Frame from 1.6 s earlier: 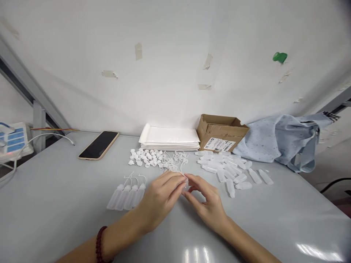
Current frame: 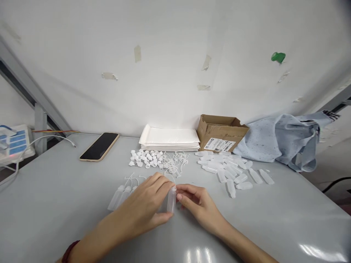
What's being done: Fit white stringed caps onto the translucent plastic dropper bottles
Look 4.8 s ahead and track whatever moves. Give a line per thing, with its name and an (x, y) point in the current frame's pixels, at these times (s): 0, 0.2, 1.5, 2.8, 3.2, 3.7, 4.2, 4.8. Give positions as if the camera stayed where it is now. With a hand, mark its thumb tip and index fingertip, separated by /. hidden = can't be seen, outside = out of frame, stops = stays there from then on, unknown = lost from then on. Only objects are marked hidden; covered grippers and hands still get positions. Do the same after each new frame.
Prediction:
translucent dropper bottle: (171, 201) (158, 200) (143, 199) (147, 203) (147, 203) (147, 203) hidden hidden
translucent dropper bottle: hidden hidden hidden hidden (210, 166) (198, 169) (184, 185) (180, 188)
white stringed cap: (174, 188) (160, 188) (147, 189) hidden (150, 190) hidden hidden hidden
white stringed cap: hidden hidden hidden (181, 160) (176, 157) (167, 168) (177, 178) (177, 181)
left hand: (166, 207)/(175, 193) (155, 208)/(162, 193) (142, 208)/(151, 191) (182, 160)/(183, 164) (180, 156)/(180, 158) (166, 170)/(169, 171) (173, 180)/(180, 181) (178, 184)/(177, 181)
right hand: (177, 195)/(170, 190) (169, 212)/(165, 186) (146, 244)/(150, 196) (220, 169)/(209, 163) (216, 169)/(207, 164) (197, 170)/(196, 165) (186, 189)/(189, 184) (181, 192)/(178, 172)

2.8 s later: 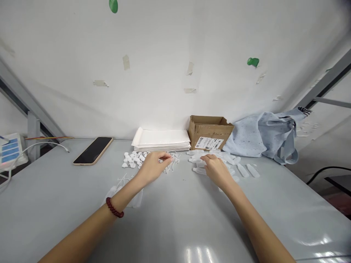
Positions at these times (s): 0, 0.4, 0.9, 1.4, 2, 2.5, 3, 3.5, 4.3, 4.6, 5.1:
translucent dropper bottle: hidden (201, 164) (184, 166) (169, 179) (166, 182) (165, 183) (169, 181) (167, 186) (167, 189) (150, 191) (144, 196)
white stringed cap: (171, 159) (166, 155) (157, 166) (165, 174) (165, 177) (166, 175) (167, 176) (168, 178) (168, 179) (153, 180) (148, 186)
left hand: (172, 158)/(173, 162) (169, 155)/(169, 156) (155, 167)/(158, 168) (161, 176)/(167, 177) (165, 179)/(166, 177) (164, 177)/(169, 181) (164, 180)/(168, 178) (165, 178)/(170, 184) (166, 194)/(170, 181) (149, 199)/(155, 187) (142, 203)/(148, 194)
right hand: (209, 165)/(200, 161) (206, 165)/(198, 162) (184, 166)/(185, 162) (172, 183)/(176, 179) (168, 186)/(167, 169) (169, 188)/(165, 175) (170, 186)/(167, 174) (170, 187)/(167, 177) (168, 185)/(169, 182) (159, 207)/(157, 181) (153, 217)/(147, 187)

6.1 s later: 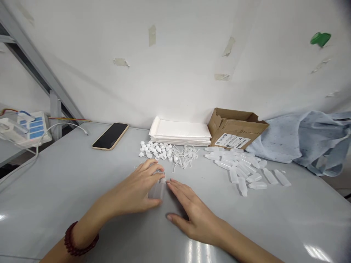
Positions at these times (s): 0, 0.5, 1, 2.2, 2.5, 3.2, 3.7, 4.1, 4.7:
translucent dropper bottle: hidden hidden (229, 166) (208, 170) (192, 185) (187, 190) (195, 187) (192, 193) (179, 197)
white stringed cap: hidden hidden (189, 154) (180, 177) (181, 181) (177, 181) (193, 173) (193, 180) (181, 185)
left hand: (157, 199)/(165, 183) (172, 172)/(173, 167) (183, 157)/(188, 156) (184, 174)/(176, 183) (181, 183)/(171, 190) (180, 180)/(171, 190) (196, 198)/(198, 176) (188, 197)/(198, 185) (175, 204)/(181, 189)
right hand: (170, 219)/(167, 184) (190, 189)/(184, 174) (227, 166)/(224, 167) (210, 175)/(203, 164) (196, 191)/(188, 177) (193, 198)/(182, 183) (199, 189)/(189, 175) (196, 181)/(185, 183) (183, 189)/(178, 197)

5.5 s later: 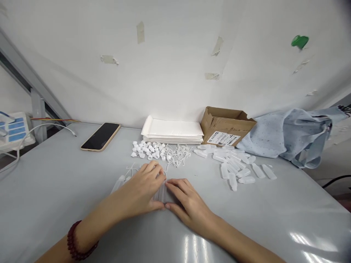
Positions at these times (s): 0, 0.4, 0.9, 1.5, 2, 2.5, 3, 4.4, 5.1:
translucent dropper bottle: hidden hidden hidden hidden hidden (211, 160) (204, 159) (187, 176) (188, 173)
white stringed cap: hidden hidden hidden hidden hidden hidden (170, 163) (177, 168) (185, 167)
left hand: (163, 203)/(163, 187) (160, 204)/(164, 187) (160, 203)/(163, 188) (173, 189)/(169, 173) (167, 161)/(166, 170) (166, 166)/(165, 170) (165, 165)/(163, 171) (175, 171)/(170, 179) (166, 205)/(169, 187)
right hand: (168, 205)/(162, 186) (166, 207)/(162, 185) (168, 205)/(162, 185) (184, 185)/(178, 175) (211, 161)/(208, 157) (209, 160)/(204, 153) (205, 161)/(201, 153) (190, 182)/(178, 167) (189, 177)/(183, 165)

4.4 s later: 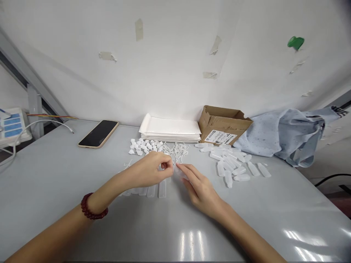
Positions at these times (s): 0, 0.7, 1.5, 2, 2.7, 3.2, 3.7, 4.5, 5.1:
translucent dropper bottle: (184, 173) (184, 170) (183, 171) (179, 174) (175, 180) (176, 181) (175, 182) (175, 182) (166, 185)
white stringed cap: (174, 165) (181, 164) (181, 165) (177, 168) (176, 172) (176, 172) (175, 172) (174, 172) (167, 175)
left hand: (171, 168)/(167, 176) (162, 201)/(166, 184) (160, 202)/(164, 184) (172, 198)/(173, 169) (172, 189)/(175, 175) (175, 188)/(176, 173) (176, 191)/(177, 171) (177, 192)/(177, 172) (169, 192)/(169, 179)
right hand: (186, 179)/(175, 164) (185, 174)/(180, 162) (184, 175)/(180, 164) (180, 179)/(177, 168) (174, 183)/(175, 172) (178, 177)/(178, 172) (177, 180)/(176, 173) (176, 181)/(175, 174) (174, 187)/(167, 178)

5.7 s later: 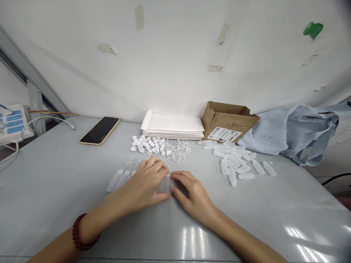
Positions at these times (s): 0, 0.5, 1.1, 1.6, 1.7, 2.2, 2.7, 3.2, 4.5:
translucent dropper bottle: hidden hidden (226, 167) (217, 162) (214, 163) (187, 174) (186, 177) (187, 178) (180, 185)
white stringed cap: hidden hidden (179, 158) (179, 161) (176, 161) (184, 168) (183, 171) (187, 166) (182, 174)
left hand: (169, 193)/(170, 178) (172, 199)/(171, 177) (178, 161)/(173, 167) (177, 162)/(179, 164) (174, 161)/(177, 163) (180, 170)/(184, 172) (182, 172)/(183, 172) (183, 175)/(185, 171) (179, 188)/(181, 177)
right hand: (174, 188)/(168, 178) (175, 186)/(170, 177) (225, 168)/(224, 167) (219, 166)/(219, 163) (213, 165)/(214, 161) (188, 179)/(184, 170) (187, 183)/(182, 165) (190, 176)/(183, 166) (186, 176)/(177, 180)

